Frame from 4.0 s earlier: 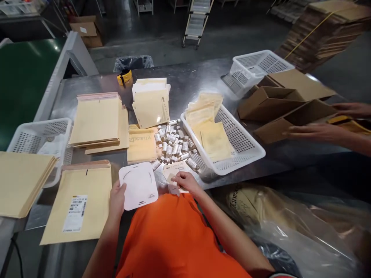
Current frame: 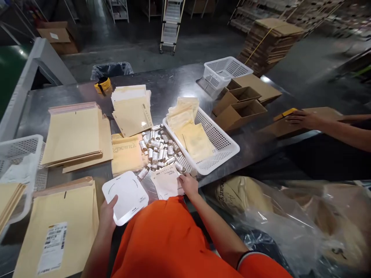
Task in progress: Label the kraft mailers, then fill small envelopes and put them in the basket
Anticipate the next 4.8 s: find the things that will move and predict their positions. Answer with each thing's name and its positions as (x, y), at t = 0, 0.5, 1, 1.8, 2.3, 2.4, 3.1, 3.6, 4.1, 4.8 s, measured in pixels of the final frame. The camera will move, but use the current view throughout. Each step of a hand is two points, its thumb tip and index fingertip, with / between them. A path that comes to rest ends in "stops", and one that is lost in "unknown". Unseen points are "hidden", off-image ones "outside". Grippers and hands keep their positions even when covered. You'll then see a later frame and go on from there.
white rounded sachet: (125, 197) (117, 193) (116, 192) hidden hidden hidden hidden hidden hidden hidden
pale pink printed sachet: (167, 182) (137, 190) (139, 189) (141, 178) (159, 174) (165, 176) (165, 177) (160, 178) (159, 181) (161, 182)
small yellow envelope: (127, 156) (127, 156) (127, 156) (127, 156) (127, 156) (128, 152) (108, 157) (118, 191) (109, 194) (115, 196)
small vial with white label: hidden hidden (157, 181) (145, 177) hidden hidden hidden hidden hidden hidden
left hand: (119, 196)/(116, 190) (123, 185)/(131, 180) (127, 185)/(129, 183) (142, 184)/(143, 196) (138, 179)/(140, 176) (129, 174)/(133, 170) (96, 155)/(97, 156) (128, 201)/(131, 203) (123, 193)/(122, 195) (129, 198)/(130, 200)
right hand: (181, 177)/(180, 181) (152, 179)/(151, 181) (157, 181)/(152, 177) (146, 181)/(147, 179) (160, 187)/(164, 178) (165, 189)/(170, 181) (166, 192)/(171, 184) (162, 195)/(166, 184) (162, 198)/(165, 185) (162, 199)/(166, 186)

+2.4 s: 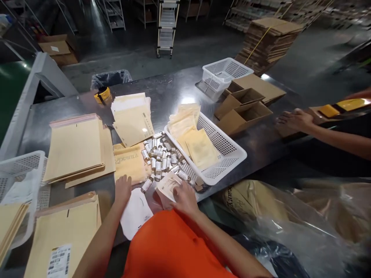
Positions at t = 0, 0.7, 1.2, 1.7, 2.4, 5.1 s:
pale pink printed sachet: (169, 188) (169, 189) (164, 191) (163, 193) stops
small yellow envelope: (130, 164) (109, 172) (120, 208) (111, 211) (117, 213) hidden
left hand: (131, 187)/(135, 183) (97, 171)/(97, 172) (132, 216)/(135, 219) (126, 207)/(126, 209) (132, 213)/(134, 214) unknown
right hand: (170, 202)/(175, 193) (171, 206)/(176, 197) (167, 209)/(170, 197) (167, 213)/(170, 198) (168, 214)/(171, 199) (168, 210)/(167, 199)

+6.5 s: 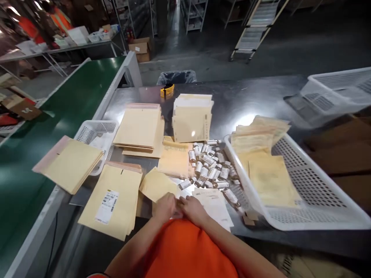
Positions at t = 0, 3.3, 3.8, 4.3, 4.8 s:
small yellow envelope: (159, 187) hidden (280, 183) stops
white rounded sachet: (181, 201) (181, 201) (169, 200) stops
pale pink printed sachet: (212, 207) (212, 207) (208, 203) (208, 199) (198, 200)
left hand: (170, 200)/(173, 201) (162, 188)/(161, 189) (163, 200)/(148, 192) unknown

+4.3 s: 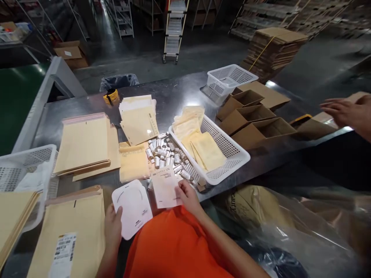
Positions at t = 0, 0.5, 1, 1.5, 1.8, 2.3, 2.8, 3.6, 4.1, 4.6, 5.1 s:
white rounded sachet: (134, 207) (133, 207) (129, 216) (123, 201) (123, 201) (124, 200) hidden hidden hidden hidden hidden
pale pink printed sachet: (166, 188) (160, 193) (141, 199) (140, 203) (140, 202) (146, 198) (150, 197) (165, 181) (166, 187) stops
small vial with white label: hidden hidden hidden hidden (194, 184) (173, 188) (157, 190) hidden hidden hidden hidden
right hand: (175, 187)/(178, 191) (166, 190)/(170, 193) (155, 193)/(161, 195) (185, 185)/(184, 188) (201, 189)/(197, 189) (173, 188)/(176, 189) (159, 194)/(160, 190) (166, 194)/(171, 186) (168, 204)/(172, 193) stops

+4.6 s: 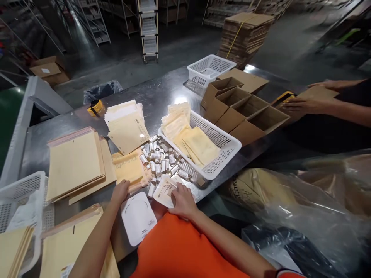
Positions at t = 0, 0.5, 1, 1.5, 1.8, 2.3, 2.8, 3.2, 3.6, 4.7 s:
pale pink printed sachet: (166, 192) (166, 192) (152, 209) hidden hidden hidden hidden hidden hidden hidden
small yellow envelope: (129, 170) (122, 179) (126, 219) (126, 212) (125, 212) (127, 236) (126, 229) (125, 220) (129, 218) (138, 213)
left hand: (128, 187)/(129, 188) (121, 197)/(116, 207) (143, 210)/(145, 207) (145, 208)/(147, 205) (152, 211)/(154, 208) (140, 205)/(145, 208) (156, 214)/(161, 212) (142, 212)/(151, 210) (150, 217)/(153, 211) (104, 233)/(112, 232)
right hand: (170, 209)/(173, 198) (170, 209)/(173, 197) (158, 214)/(162, 214) (156, 208)/(156, 208) (154, 219)/(146, 196) (156, 224)/(137, 208) unknown

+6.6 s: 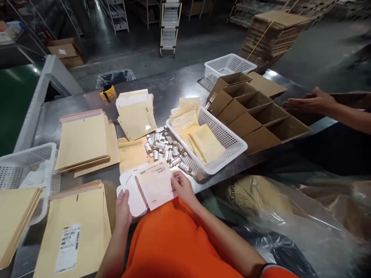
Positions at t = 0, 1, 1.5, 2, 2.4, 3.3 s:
white rounded sachet: (133, 193) (123, 196) hidden hidden hidden hidden
pale pink printed sachet: (157, 185) (142, 195) (150, 189) (147, 179) (161, 172) (161, 181)
small yellow envelope: (133, 154) (133, 154) (133, 154) (133, 154) (133, 154) (115, 169)
small vial with white label: hidden (193, 179) (155, 185) (154, 177) (167, 174) hidden
left hand: (129, 189)/(128, 188) (128, 192)/(129, 191) (140, 184)/(141, 185) (146, 184)/(146, 192) (142, 182)/(146, 180) (121, 179)/(118, 184)
right hand: (173, 178)/(173, 180) (192, 181)/(193, 184) (157, 184)/(160, 181) (150, 189)/(155, 182) (165, 186)/(168, 180) (167, 197)/(169, 188)

